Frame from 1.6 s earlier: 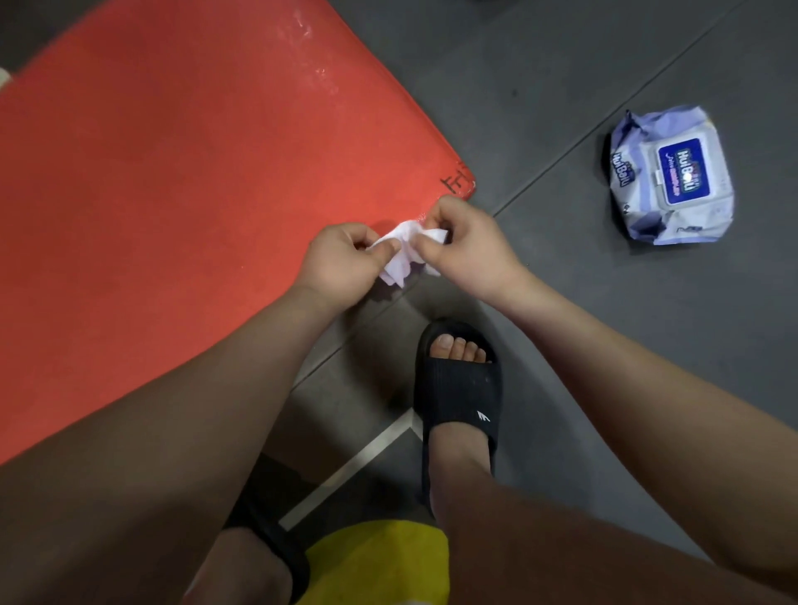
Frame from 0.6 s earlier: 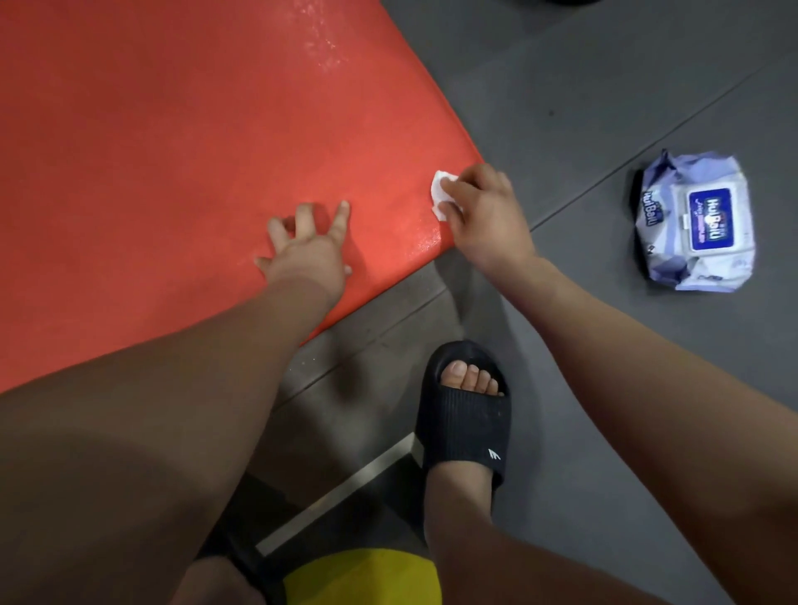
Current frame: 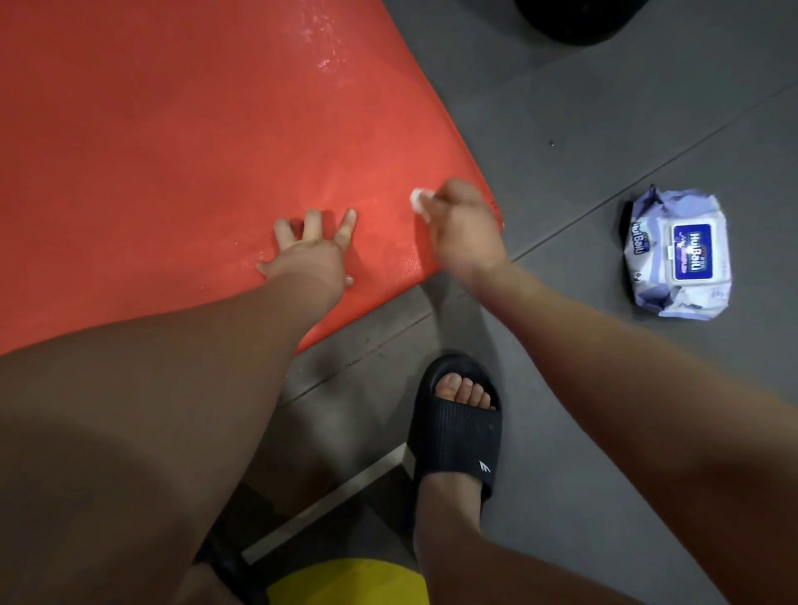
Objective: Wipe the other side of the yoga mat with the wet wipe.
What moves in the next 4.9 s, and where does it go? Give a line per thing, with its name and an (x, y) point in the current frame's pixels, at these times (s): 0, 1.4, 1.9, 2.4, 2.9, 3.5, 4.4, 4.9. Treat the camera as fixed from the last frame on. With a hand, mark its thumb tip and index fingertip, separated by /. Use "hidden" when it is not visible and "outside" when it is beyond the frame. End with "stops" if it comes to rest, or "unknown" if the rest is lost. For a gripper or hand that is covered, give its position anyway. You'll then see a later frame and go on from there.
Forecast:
white wet wipe: (421, 201) (429, 134) (369, 38) (367, 92) (351, 166) (342, 144) (367, 172) (340, 204)
left hand: (350, 273)/(352, 208) (319, 126)/(295, 90) (315, 124)/(294, 87) (309, 135)/(296, 94) (291, 152)/(280, 107) (281, 154)/(277, 110) stops
right hand: (426, 208)/(425, 211) (435, 132)/(444, 138) (376, 35)/(385, 52) (368, 88)/(378, 99) (354, 165)/(356, 164) (337, 144)/(346, 141) (373, 171)/(374, 166) (346, 207)/(341, 198)

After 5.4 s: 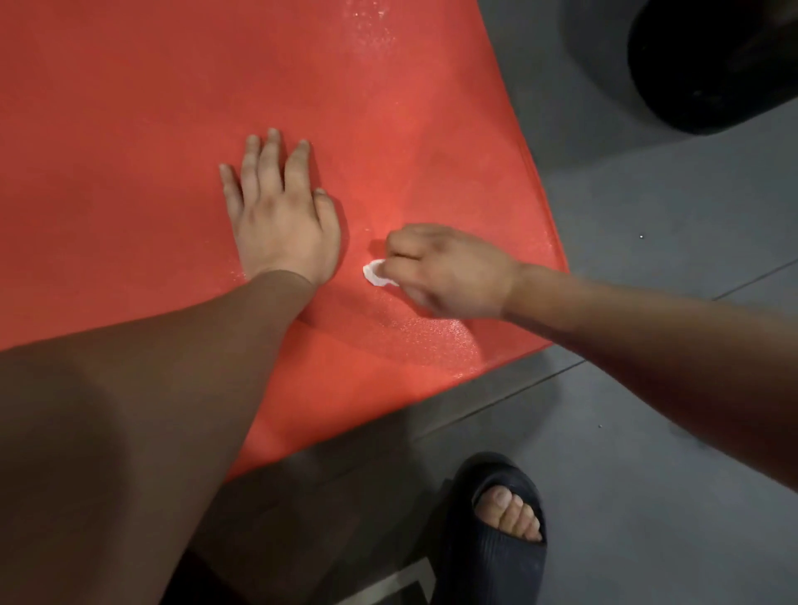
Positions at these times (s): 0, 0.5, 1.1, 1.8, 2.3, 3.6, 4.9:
white wet wipe: (378, 273) (364, 276) (351, 293) (388, 311) (408, 293) (545, 232) (452, 70)
left hand: (314, 194)/(293, 139) (309, 193)/(295, 140) (308, 194)/(294, 142) (311, 193)/(294, 142) (311, 193)/(294, 142) (317, 194)/(296, 146) (311, 131)/(311, 114)
right hand: (392, 272)/(384, 267) (378, 277)/(368, 270) (372, 292)/(358, 286) (396, 305)/(389, 297) (415, 296)/(402, 281) (558, 242)/(557, 241) (463, 80)/(463, 89)

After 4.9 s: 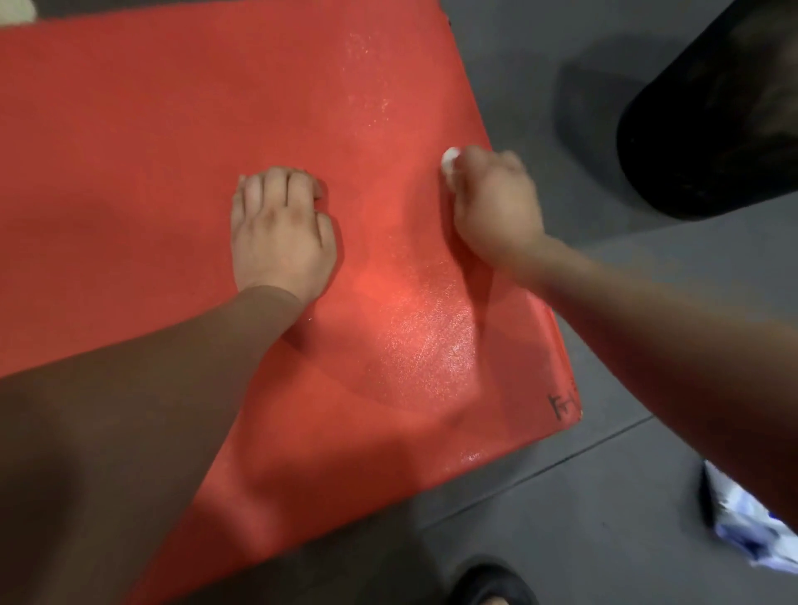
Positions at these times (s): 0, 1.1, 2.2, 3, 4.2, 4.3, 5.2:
white wet wipe: (450, 162) (432, 115) (432, 69) (344, 47) outside (364, 7) (419, 47)
left hand: (308, 215)/(310, 198) (299, 153)/(289, 125) (302, 148)/(286, 103) (304, 142)/(290, 103) (302, 143)/(287, 103) (300, 141)/(288, 101) (287, 137)/(273, 93)
right hand: (460, 172)/(461, 179) (443, 123)/(440, 140) (440, 70)/(449, 91) (355, 49)/(360, 61) (429, 0)/(424, 14) (376, 23)/(371, 33) (435, 54)/(423, 54)

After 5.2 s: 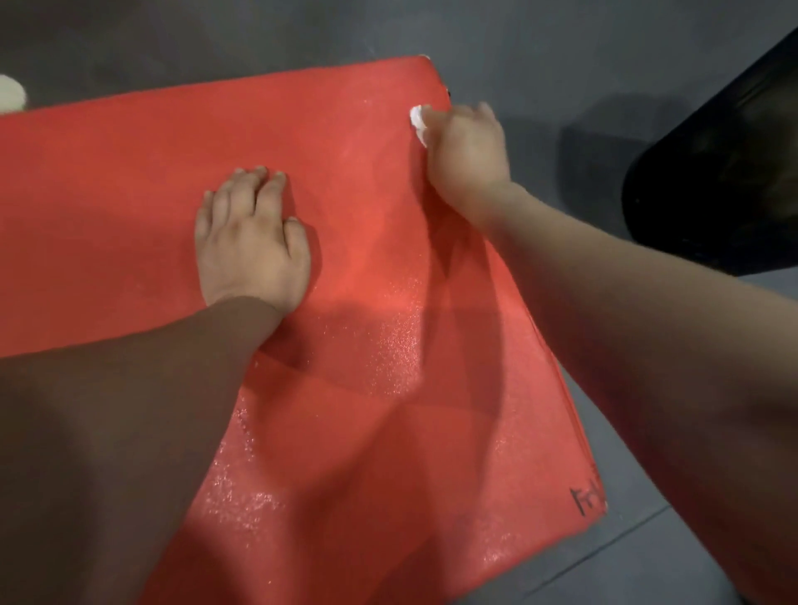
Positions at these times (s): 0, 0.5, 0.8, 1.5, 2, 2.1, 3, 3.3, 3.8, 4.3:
white wet wipe: (419, 122) (341, 228) (356, 220) (277, 258) (277, 208) (335, 152) (247, 114) (251, 81) (242, 82) (350, 58)
left hand: (285, 222)/(271, 176) (210, 259)/(201, 206) (202, 266)/(190, 213) (201, 271)/(185, 219) (201, 274)/(183, 221) stops
right hand: (436, 131)/(423, 127) (363, 238)/(341, 217) (370, 235)/(366, 225) (299, 269)/(282, 246) (294, 213)/(284, 198) (344, 157)/(350, 153) (268, 131)/(259, 121) (269, 101)/(265, 102) (267, 103)/(257, 103) (361, 71)/(358, 71)

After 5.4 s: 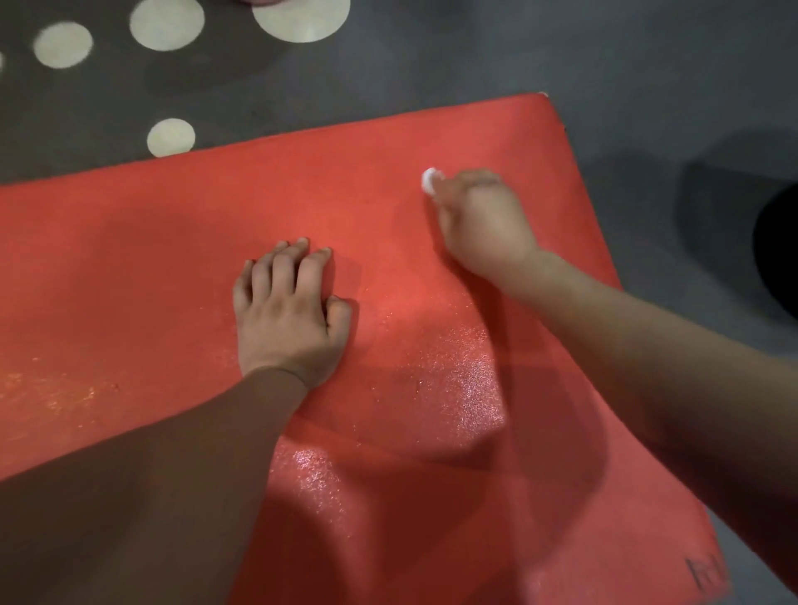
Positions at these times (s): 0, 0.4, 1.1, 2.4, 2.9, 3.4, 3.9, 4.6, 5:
white wet wipe: (431, 181) (466, 196) (482, 330) (510, 293) (449, 310) (537, 306) (565, 360) (490, 522) (574, 470)
left hand: (332, 300)/(318, 255) (336, 298)/(320, 258) (411, 370)/(356, 299) (351, 386)/(357, 307) (339, 387)/(355, 308) (341, 386)/(355, 309) (340, 385)/(355, 310) (343, 389)/(356, 313) (468, 466)/(432, 364)
right hand: (447, 198)/(438, 187) (480, 210)/(474, 214) (488, 329)/(484, 330) (526, 304)/(522, 301) (467, 319)/(454, 304) (549, 311)/(556, 312) (574, 361)/(582, 369) (508, 540)/(500, 520) (588, 494)/(582, 473)

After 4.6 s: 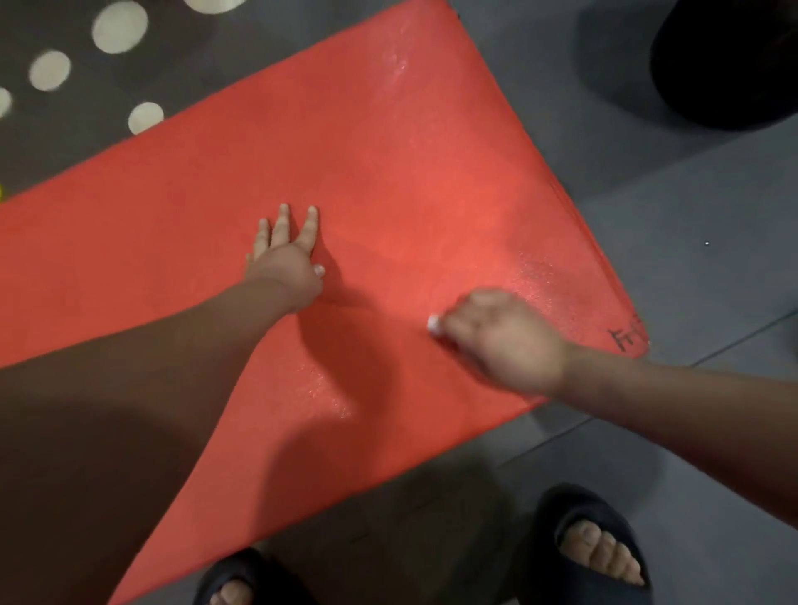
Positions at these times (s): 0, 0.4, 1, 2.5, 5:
white wet wipe: (434, 324) (491, 271) (478, 386) (417, 336) (352, 482)
left hand: (316, 270)/(311, 208) (415, 294)/(374, 228) (408, 294)/(371, 228) (289, 367)/(308, 302) (270, 390)/(268, 317)
right hand: (446, 330)/(445, 325) (503, 283)/(501, 274) (493, 387)/(492, 378) (427, 333)/(424, 330) (349, 470)/(354, 468)

